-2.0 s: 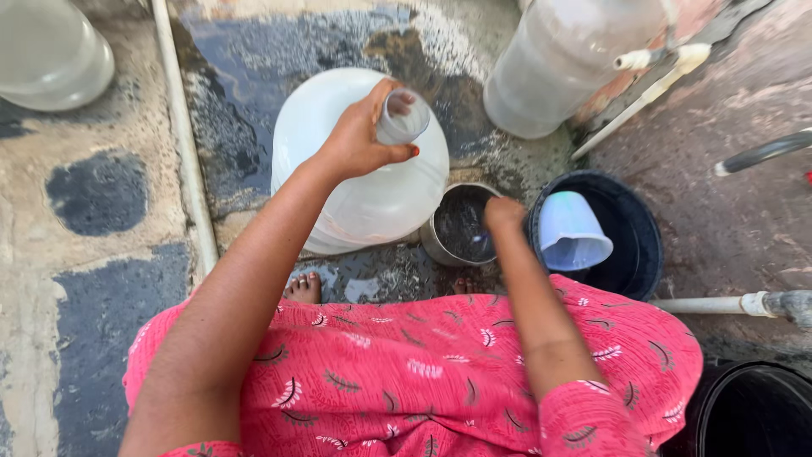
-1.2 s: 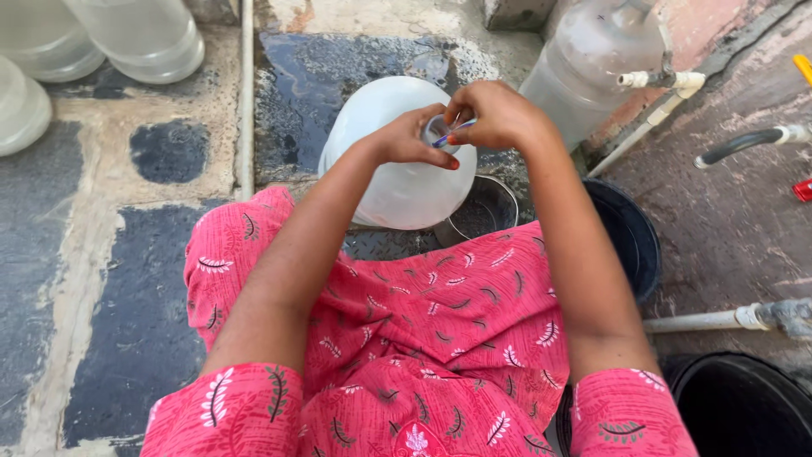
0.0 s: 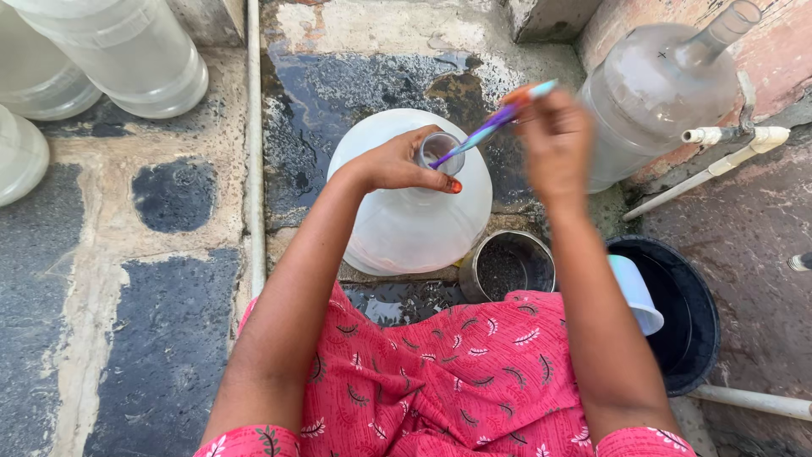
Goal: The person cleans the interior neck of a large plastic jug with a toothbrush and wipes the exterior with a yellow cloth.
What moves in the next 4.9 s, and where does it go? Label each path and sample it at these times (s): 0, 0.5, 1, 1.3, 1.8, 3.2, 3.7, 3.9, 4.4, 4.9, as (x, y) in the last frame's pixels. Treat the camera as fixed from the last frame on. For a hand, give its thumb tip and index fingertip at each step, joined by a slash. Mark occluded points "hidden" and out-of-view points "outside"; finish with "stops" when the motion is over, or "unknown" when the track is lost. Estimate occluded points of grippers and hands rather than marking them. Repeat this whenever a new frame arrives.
purple and teal toothbrush: (486, 131) (477, 136) (461, 144) (449, 154) (459, 162) (464, 144) (456, 154) (508, 142) (489, 152) (483, 152)
left hand: (453, 192)/(453, 156) (454, 198)/(457, 157) (450, 204)/(457, 154) (441, 210)/(459, 157) (441, 215)/(460, 162) (439, 202)/(458, 151) (428, 202)/(454, 154) (427, 203)/(455, 154) (413, 192)/(451, 159) (413, 194)/(452, 160)
right hand: (517, 101)/(505, 107) (507, 95)/(499, 106) (483, 114)/(475, 121) (466, 127)/(471, 137) (462, 130)/(468, 143) (496, 109)/(488, 115) (473, 115)/(467, 132) (544, 114)/(525, 124) (515, 128)/(503, 141) (508, 122)/(500, 135)

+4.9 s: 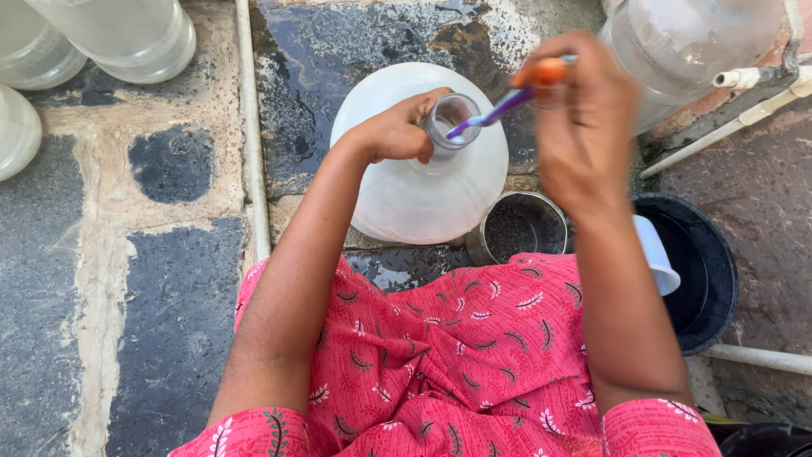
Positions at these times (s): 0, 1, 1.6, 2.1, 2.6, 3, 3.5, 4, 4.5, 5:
purple and teal toothbrush: (504, 107) (455, 125) (465, 111) (488, 94) (477, 100) (456, 114) (474, 114) (497, 115) (497, 124) (464, 106)
left hand: (422, 160)/(463, 121) (425, 165)/(463, 116) (425, 163)/(464, 121) (428, 160)/(459, 115) (427, 160)/(459, 115) (430, 164)/(463, 119) (430, 166)/(465, 124) (429, 167)/(464, 122) (429, 168)/(467, 124) (469, 151)/(455, 85)
right hand: (535, 69)/(522, 87) (453, 103)/(456, 102) (483, 65)/(472, 82) (536, 48)/(520, 61) (518, 59)/(506, 66) (480, 73)/(470, 86) (499, 73)/(490, 85) (535, 77)/(514, 84) (518, 90)/(506, 103) (486, 75)/(477, 82)

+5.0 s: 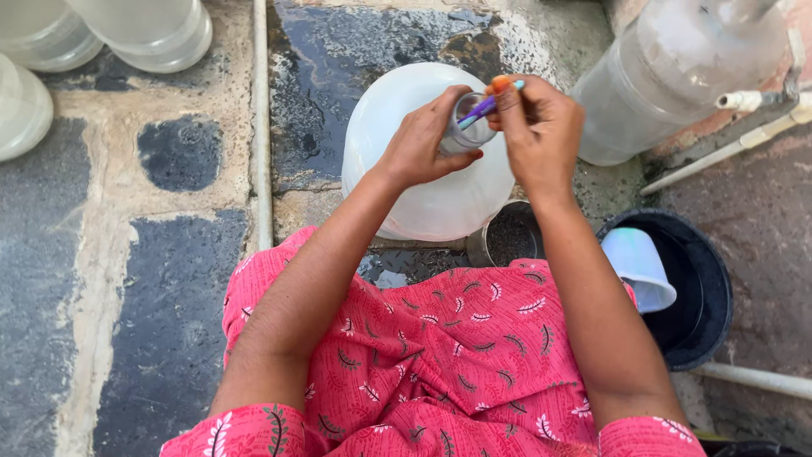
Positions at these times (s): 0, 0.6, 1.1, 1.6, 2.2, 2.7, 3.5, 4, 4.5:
purple and teal toothbrush: (480, 110) (467, 132) (532, 126) (526, 118) (522, 113) (516, 101) (492, 122) (511, 133) (522, 128)
left hand: (480, 156)/(471, 89) (450, 181)/(478, 109) (435, 174)/(475, 117) (427, 166)/(472, 121) (429, 157)/(466, 115) (431, 157)/(467, 120) stops
right hand: (504, 81)/(494, 88) (477, 106)/(477, 114) (581, 84)/(554, 98) (577, 77)/(548, 96) (579, 79)/(550, 90) (570, 55)/(545, 67) (521, 90)/(506, 108) (537, 109)/(523, 118) (573, 102)/(542, 112)

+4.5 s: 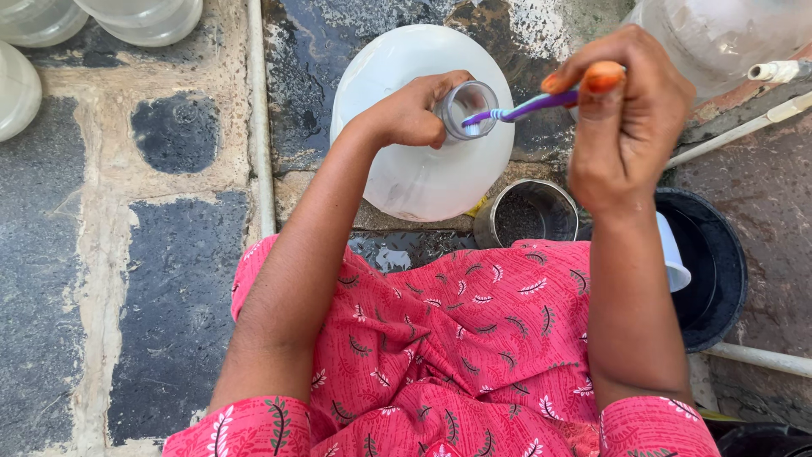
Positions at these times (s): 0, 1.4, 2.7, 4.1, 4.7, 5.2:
purple and teal toothbrush: (530, 107) (482, 101) (480, 110) (501, 84) (468, 94) (475, 88)
left hand: (433, 141)/(470, 103) (474, 142)/(480, 72) (436, 143)/(472, 90) (475, 130)/(461, 67) (468, 125)/(460, 67) (468, 127)/(451, 69)
right hand: (589, 76)/(553, 88) (506, 63)/(492, 84) (503, 84)/(493, 92) (537, 41)/(521, 57) (465, 88)/(478, 79) (488, 60)/(487, 60)

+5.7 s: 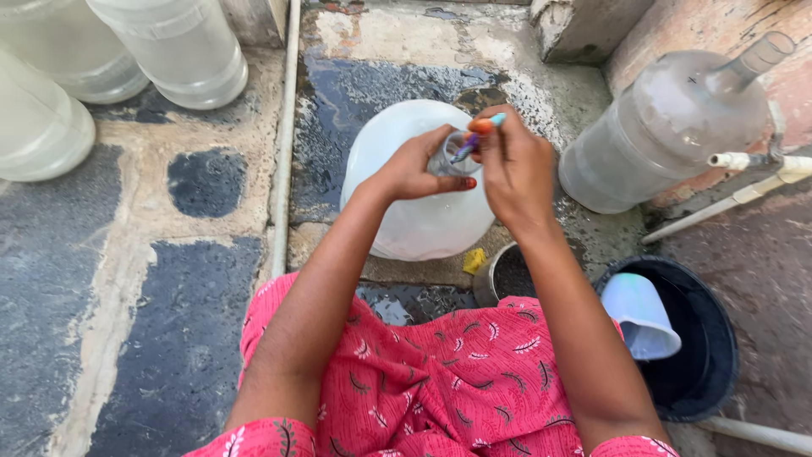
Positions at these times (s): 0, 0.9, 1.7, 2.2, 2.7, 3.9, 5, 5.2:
purple and teal toothbrush: (471, 143) (489, 143) (522, 150) (505, 154) (511, 154) (484, 159) (492, 159) (474, 159)
left hand: (471, 188)/(462, 144) (471, 186)/(460, 145) (469, 192)/(461, 153) (470, 192)/(461, 153) (472, 192)/(462, 152) (473, 196)/(462, 144) (460, 202)/(466, 153) (460, 202)/(465, 152)
right hand: (486, 116)/(479, 122) (510, 116)/(496, 127) (550, 130)/(529, 138) (529, 142)/(510, 146) (544, 140)/(513, 148) (495, 135)/(483, 152) (517, 136)/(499, 149) (480, 126)/(474, 145)

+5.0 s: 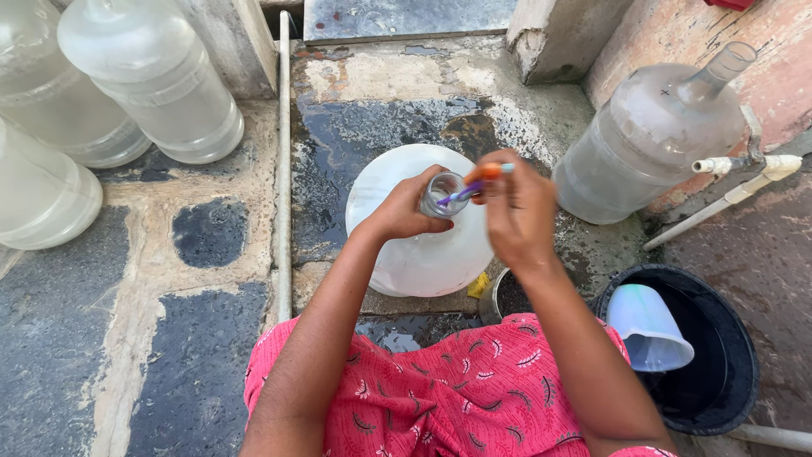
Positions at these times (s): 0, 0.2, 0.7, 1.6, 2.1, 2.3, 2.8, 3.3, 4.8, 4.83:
purple and teal toothbrush: (469, 190) (454, 191) (454, 193) (471, 196) (484, 186) (465, 188) (476, 188) (486, 182) (455, 186) (460, 182)
right hand: (488, 168)/(476, 180) (456, 160)/(453, 177) (453, 166)/(452, 180) (486, 181)/(476, 189) (503, 163)/(486, 176) (478, 168)/(467, 178) (491, 168)/(479, 177) (495, 161)/(483, 171) (463, 163)/(458, 167) (470, 159)/(461, 163)

